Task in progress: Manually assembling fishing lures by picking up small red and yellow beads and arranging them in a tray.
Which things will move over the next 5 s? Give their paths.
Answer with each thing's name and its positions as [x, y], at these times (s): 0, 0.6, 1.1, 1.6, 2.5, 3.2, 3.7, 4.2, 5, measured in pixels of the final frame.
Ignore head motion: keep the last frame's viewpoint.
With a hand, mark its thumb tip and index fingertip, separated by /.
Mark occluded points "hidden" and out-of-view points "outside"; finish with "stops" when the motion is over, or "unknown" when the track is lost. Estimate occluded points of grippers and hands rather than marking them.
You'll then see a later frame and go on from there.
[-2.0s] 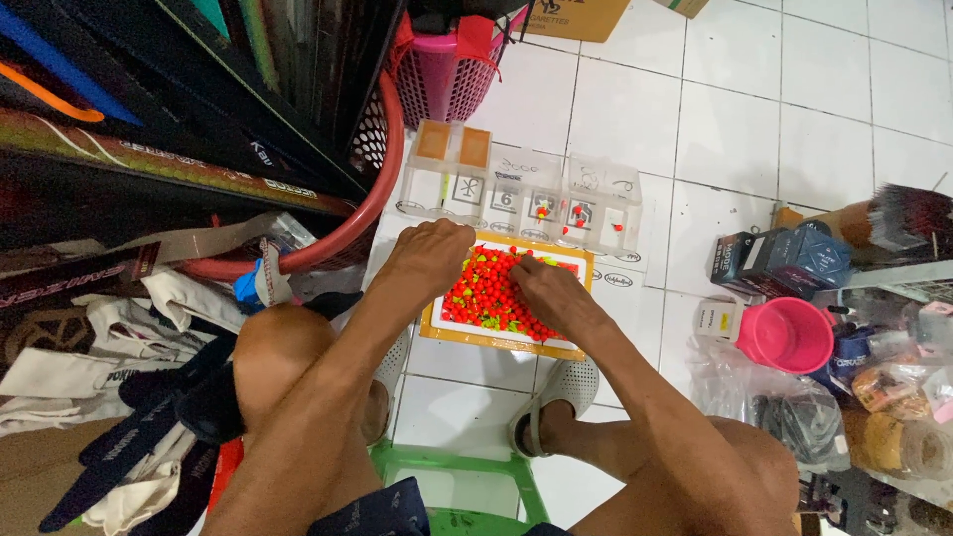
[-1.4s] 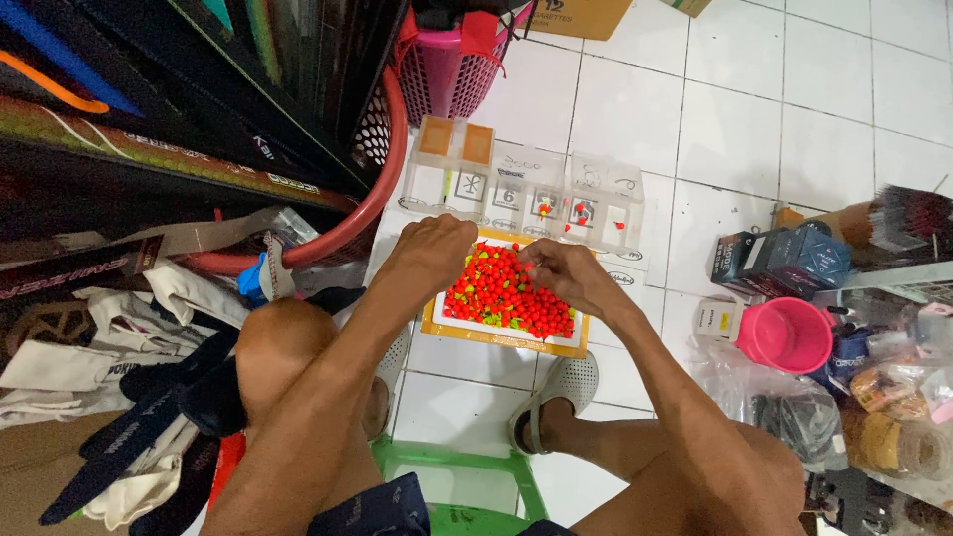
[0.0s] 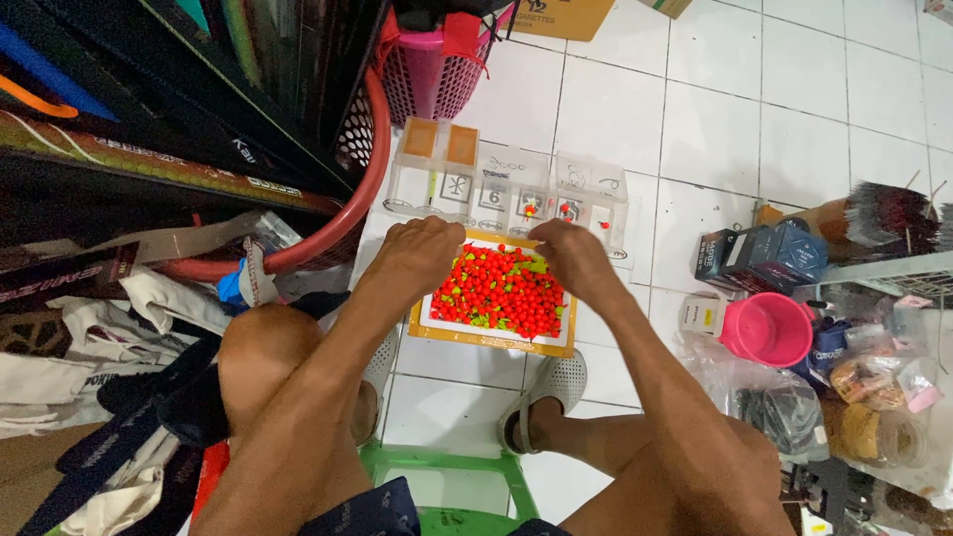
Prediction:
red bead float: hidden hidden hidden [515, 233] [527, 217] [535, 233] [536, 236] [599, 209] [612, 228]
left hand: [452, 242]/[448, 256] [448, 241]/[444, 257] [444, 245]/[446, 256] [499, 245]/[503, 236] [512, 225]/[518, 230] [522, 238]/[526, 247] [522, 246]/[528, 257] [494, 216]/[514, 215] [497, 213]/[511, 218]
right hand: [543, 247]/[529, 236] [520, 257]/[503, 255] [513, 268]/[502, 265] [518, 232]/[516, 217] [593, 198]/[591, 189] [582, 208]/[567, 195] [540, 241]/[533, 229] [606, 212]/[599, 203] [631, 259]/[620, 247]

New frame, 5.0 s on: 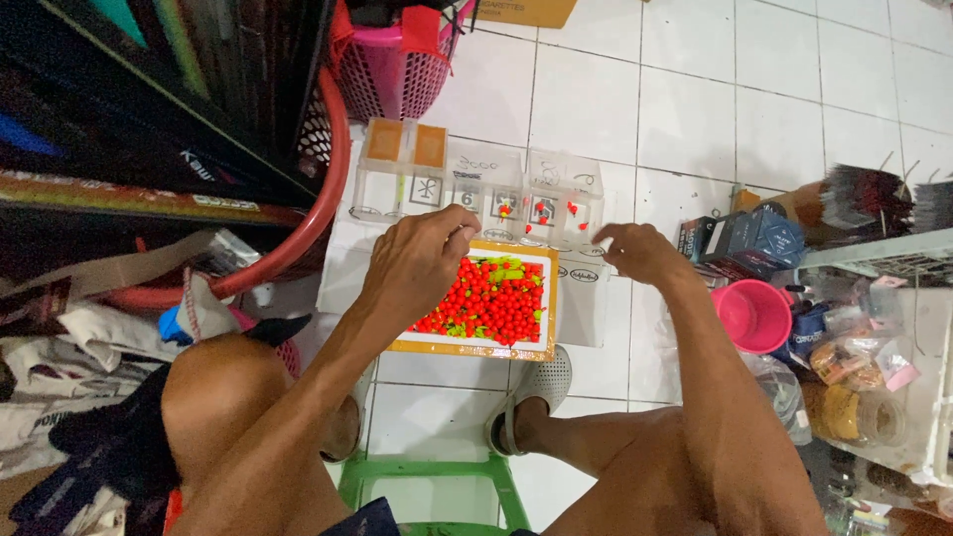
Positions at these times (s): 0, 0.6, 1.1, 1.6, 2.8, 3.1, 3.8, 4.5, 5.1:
left hand: [460, 227]/[476, 230] [460, 231]/[473, 237] [461, 230]/[472, 237] [459, 229]/[471, 233] [437, 205]/[446, 221] [437, 206]/[447, 219] [438, 210]/[446, 223] [439, 223]/[440, 239] [471, 259]/[479, 266]
right hand: [607, 260]/[596, 246] [603, 252]/[598, 247] [613, 230]/[607, 224] [611, 220]/[601, 214] [564, 274]/[547, 266] [547, 275]/[530, 265] [516, 286]/[503, 274] [516, 282]/[509, 284] [541, 271]/[531, 269]

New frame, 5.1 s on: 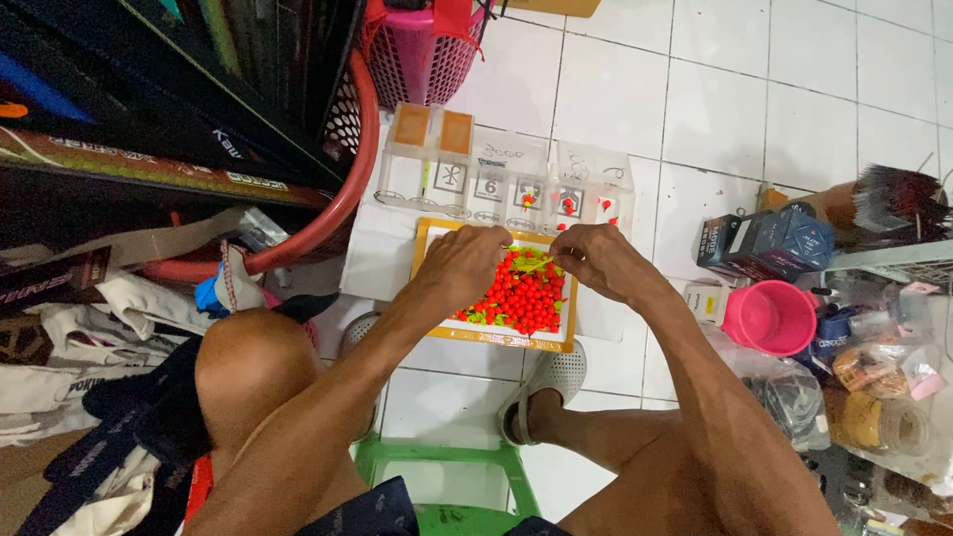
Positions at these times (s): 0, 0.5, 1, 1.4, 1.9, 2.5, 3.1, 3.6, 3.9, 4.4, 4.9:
yellow-green bead float: [548, 258] [537, 264] [462, 190] [423, 165] [417, 161] [418, 158] [418, 166] [420, 168] [421, 170] stops
left hand: [496, 244]/[503, 253] [523, 271]/[530, 269] [462, 206]/[464, 199] [425, 178]/[423, 172] [409, 166]/[409, 166] [412, 161]/[409, 161] [411, 168]/[415, 164] [415, 178]/[419, 164] [436, 171]/[444, 146] [473, 400]/[467, 398] [473, 394]/[469, 401]
right hand: [564, 261]/[554, 259] [553, 263]/[544, 262] [544, 242]/[536, 222] [576, 235]/[566, 218] [583, 231]/[570, 214] [586, 230]/[567, 211] [591, 231]/[570, 214] [589, 234]/[569, 217] [584, 240]/[566, 229] [587, 265]/[577, 261] [529, 338]/[517, 343]

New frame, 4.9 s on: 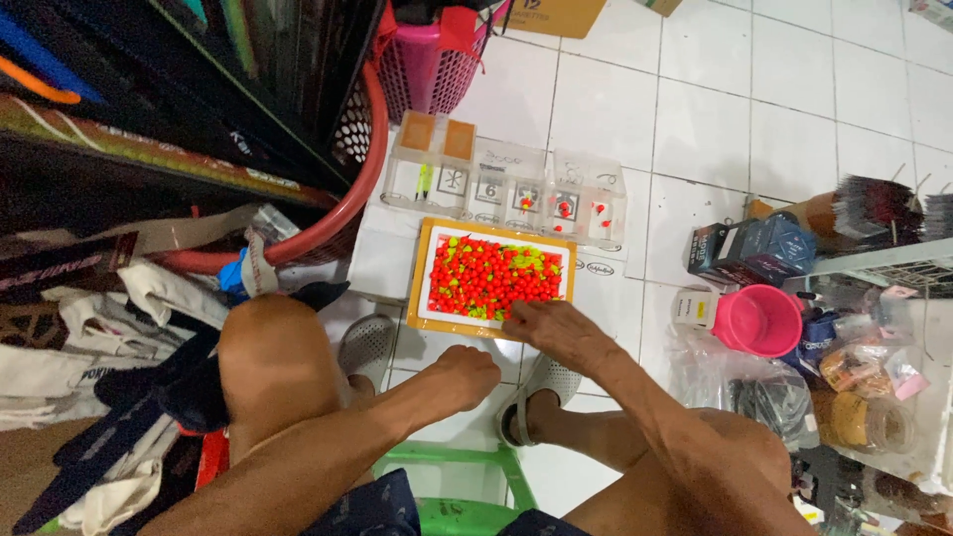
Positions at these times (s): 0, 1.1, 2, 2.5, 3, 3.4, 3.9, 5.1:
red bead float: hidden hidden [523, 266] hidden hidden hidden [597, 209] [592, 212]
left hand: [475, 385]/[471, 392] [501, 311]/[495, 330] [517, 259]/[523, 252] [525, 281]/[535, 269] [522, 273]/[537, 261] [519, 266]/[536, 257] [521, 253]/[536, 242] [513, 254]/[526, 245]
right hand: [529, 328]/[518, 333] [544, 307]/[530, 297] [533, 271]/[516, 254] [538, 284]/[524, 274] [627, 220]/[619, 214] [637, 224]/[628, 216] [602, 208]/[588, 200] [595, 214]/[590, 207]

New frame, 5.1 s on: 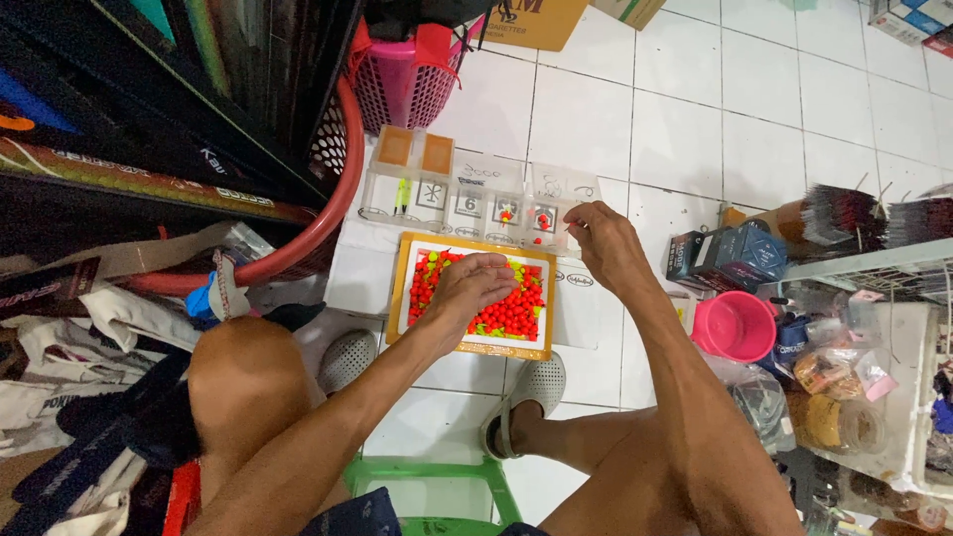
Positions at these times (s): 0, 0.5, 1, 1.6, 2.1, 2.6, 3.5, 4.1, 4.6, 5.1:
red bead float: hidden hidden hidden hidden [565, 222] [600, 223] [584, 234] stops
red bead float: hidden hidden hidden hidden hidden hidden hidden hidden [541, 294] [519, 288]
left hand: [492, 270]/[505, 260] [502, 267]/[511, 272] [493, 270]/[505, 265] [491, 264]/[490, 262] [486, 253]/[489, 251] [491, 256]/[499, 255] [473, 243]/[485, 242] [483, 249]/[493, 248] [485, 254]/[496, 252] [510, 281]/[510, 271]
right hand: [573, 228]/[568, 221] [570, 220]/[566, 216] [579, 214]/[571, 212] [501, 279]/[496, 273] [568, 228]/[563, 219] [605, 229]/[599, 220] [553, 283]/[544, 275] [544, 308]/[535, 297] [549, 299]/[540, 293] [522, 297]/[516, 286]

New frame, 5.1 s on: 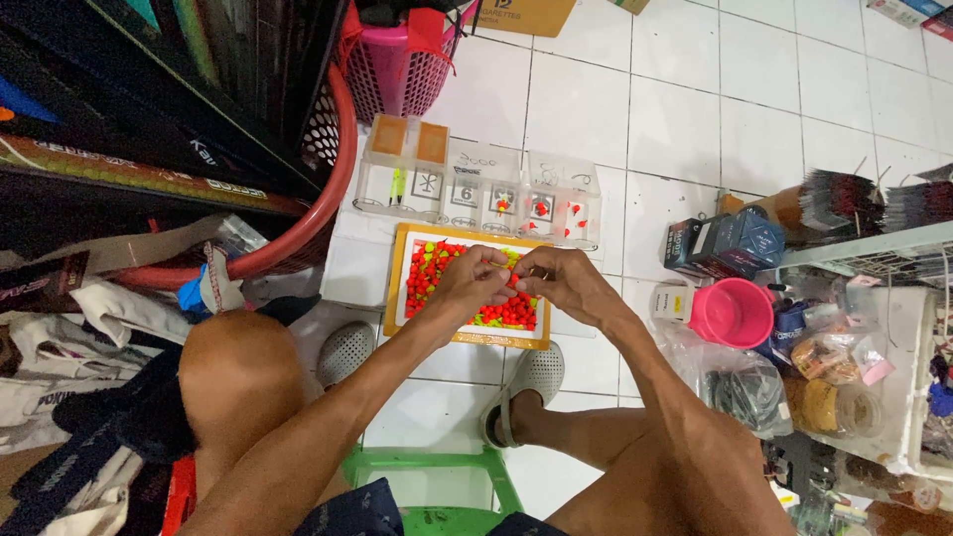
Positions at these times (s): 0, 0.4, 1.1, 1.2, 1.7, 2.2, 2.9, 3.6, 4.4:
red bead float: [515, 278] [544, 256] [587, 222] [587, 222] hidden hidden hidden hidden hidden
red bead float: hidden hidden hidden hidden hidden hidden hidden [484, 325] [529, 342]
left hand: [506, 271]/[506, 261] [500, 270]/[501, 263] [492, 257]/[497, 251] [486, 252]/[492, 246] [482, 247]/[491, 240] [490, 255]/[497, 250] [488, 281]/[496, 275] [471, 314]/[482, 308] [471, 299]/[478, 294]
right hand: [518, 287]/[513, 276] [513, 282]/[503, 274] [613, 225]/[602, 206] [610, 223]/[600, 205] [541, 280]/[530, 268] [536, 283]/[523, 271] [537, 273]/[529, 265] [489, 332]/[475, 311] [501, 319]/[496, 305]

